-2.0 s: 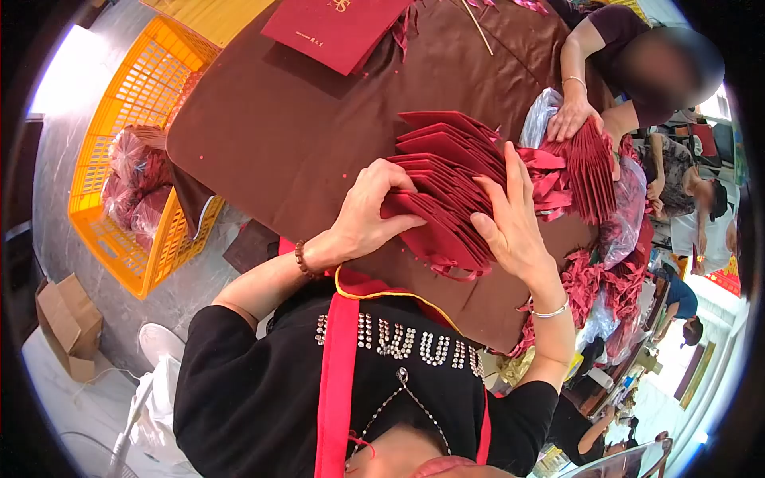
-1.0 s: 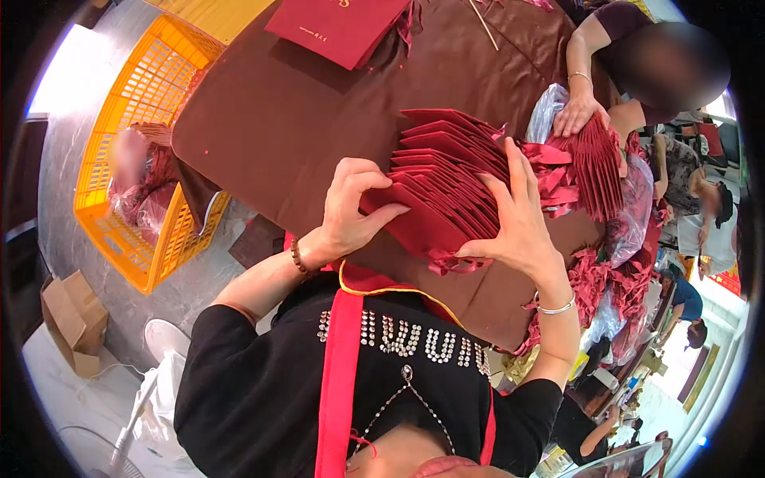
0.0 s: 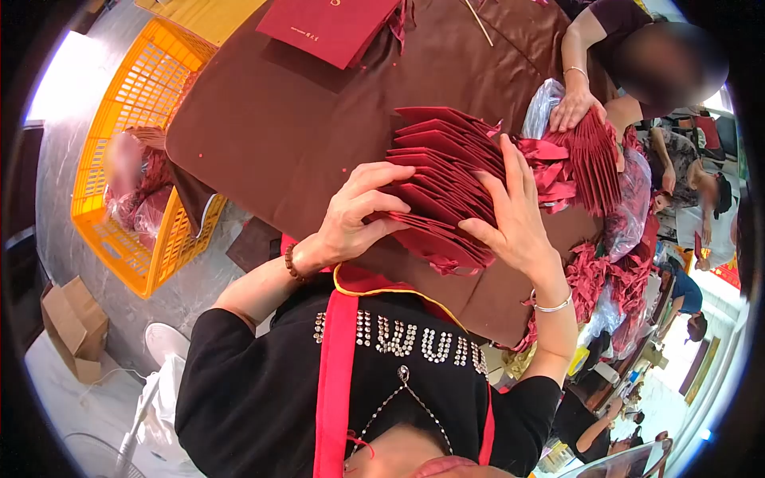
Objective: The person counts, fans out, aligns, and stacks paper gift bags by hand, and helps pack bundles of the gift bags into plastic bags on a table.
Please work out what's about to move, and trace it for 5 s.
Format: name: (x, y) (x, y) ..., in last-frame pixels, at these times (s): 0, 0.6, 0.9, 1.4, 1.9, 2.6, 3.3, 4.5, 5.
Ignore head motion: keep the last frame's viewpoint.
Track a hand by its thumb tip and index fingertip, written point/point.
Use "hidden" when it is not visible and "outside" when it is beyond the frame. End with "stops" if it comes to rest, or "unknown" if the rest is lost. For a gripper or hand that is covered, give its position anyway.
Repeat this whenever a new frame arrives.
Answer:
thick bundle of red gift bags: (442, 189) (444, 189) (444, 188) (443, 189) (443, 190) (463, 195) (468, 210) (467, 210) (438, 182)
left hand: (401, 224)/(404, 206) (401, 221)/(403, 162) (405, 218)/(413, 152) (406, 221)/(408, 143) (405, 215)/(428, 132) (417, 212)/(427, 158) (428, 224)/(432, 145) (431, 226)/(433, 141) (408, 177)/(405, 105)

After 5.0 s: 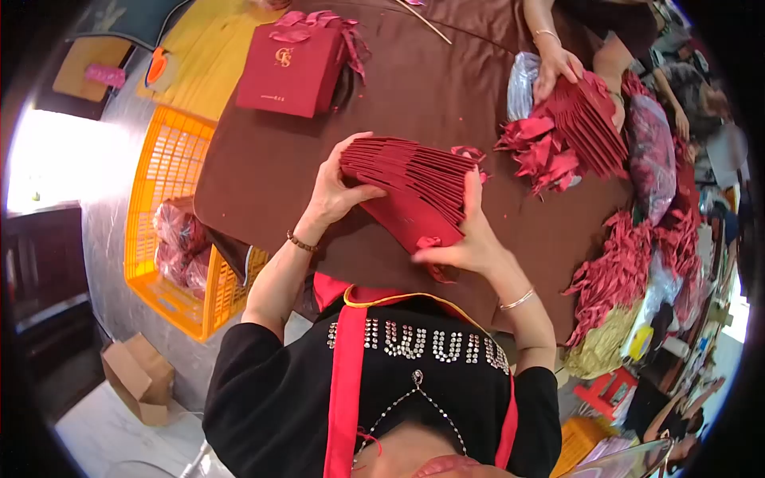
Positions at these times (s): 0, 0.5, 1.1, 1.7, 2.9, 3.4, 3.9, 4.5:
thick bundle of red gift bags: (412, 191) (399, 181) (407, 168) (433, 154) (487, 110) (449, 63) (529, 122) (521, 182)
left hand: (384, 194)/(364, 132) (385, 210)/(360, 143) (395, 175)/(368, 140) (413, 195)/(430, 114) (448, 95)/(475, 51) (440, 11)/(473, 5) (533, 106)/(552, 100) (537, 169)/(556, 155)
right hand: (422, 263)/(469, 166) (409, 197)/(448, 138) (416, 192)/(437, 138) (430, 173)/(446, 133) (557, 183)/(572, 163) (567, 114)/(607, 70) (562, 169)/(608, 88) (540, 207)/(545, 174)

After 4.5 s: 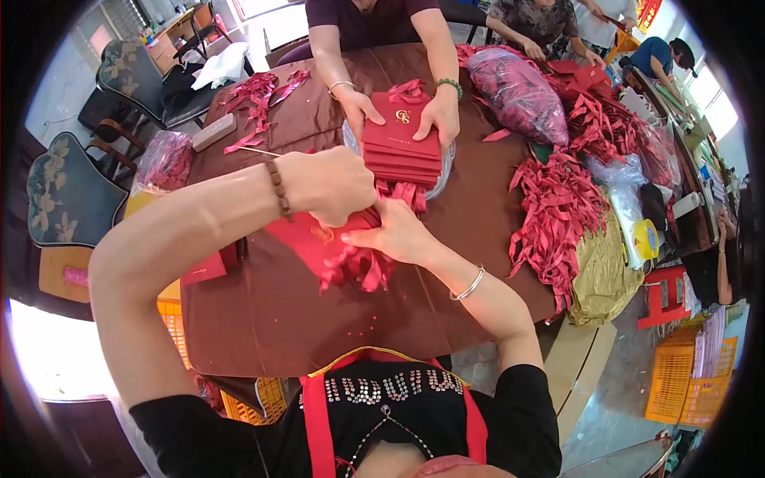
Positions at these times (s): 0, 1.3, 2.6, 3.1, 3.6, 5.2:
thick bundle of red gift bags: (325, 239) (348, 109) (388, 132) (384, 126) (396, 122) (379, 131)
left hand: (325, 223)/(339, 200) (336, 96)/(344, 91) (386, 109)/(390, 116) (377, 105)/(378, 106) (391, 103)/(394, 111) (359, 91)/(371, 94)
right hand: (349, 245)/(353, 215) (474, 146)/(450, 145) (470, 135)/(437, 126) (449, 116)/(426, 105) (461, 111)/(430, 104) (400, 188)/(424, 166)

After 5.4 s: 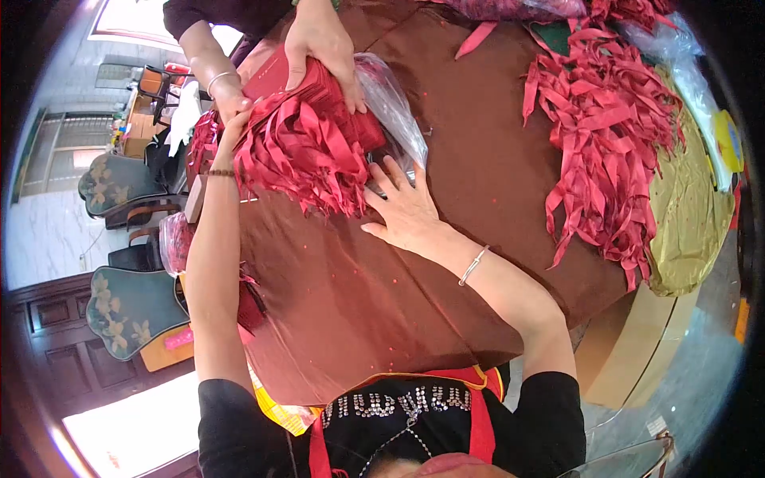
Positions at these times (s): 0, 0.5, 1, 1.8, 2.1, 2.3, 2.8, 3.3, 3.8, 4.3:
clear plastic bag: (394, 114) (426, 99) (430, 103) (417, 120) (416, 115) (415, 113) (421, 107) (415, 105) (415, 99) (407, 93)
left hand: (250, 108)/(271, 101) (231, 116)/(250, 107) (386, 177)/(413, 138) (312, 215)/(316, 202) (313, 216)/(317, 204) (318, 221)/(322, 209) (324, 228)/(336, 211) (331, 232)/(350, 207) (351, 198)/(328, 134) (308, 171)/(262, 124)
right hand: (366, 223)/(366, 184) (400, 204)/(387, 175) (412, 232)/(391, 213) (392, 182)/(388, 152) (396, 166)/(391, 132) (391, 166)/(386, 131) (394, 165)/(382, 126) (394, 165)/(371, 132) stops

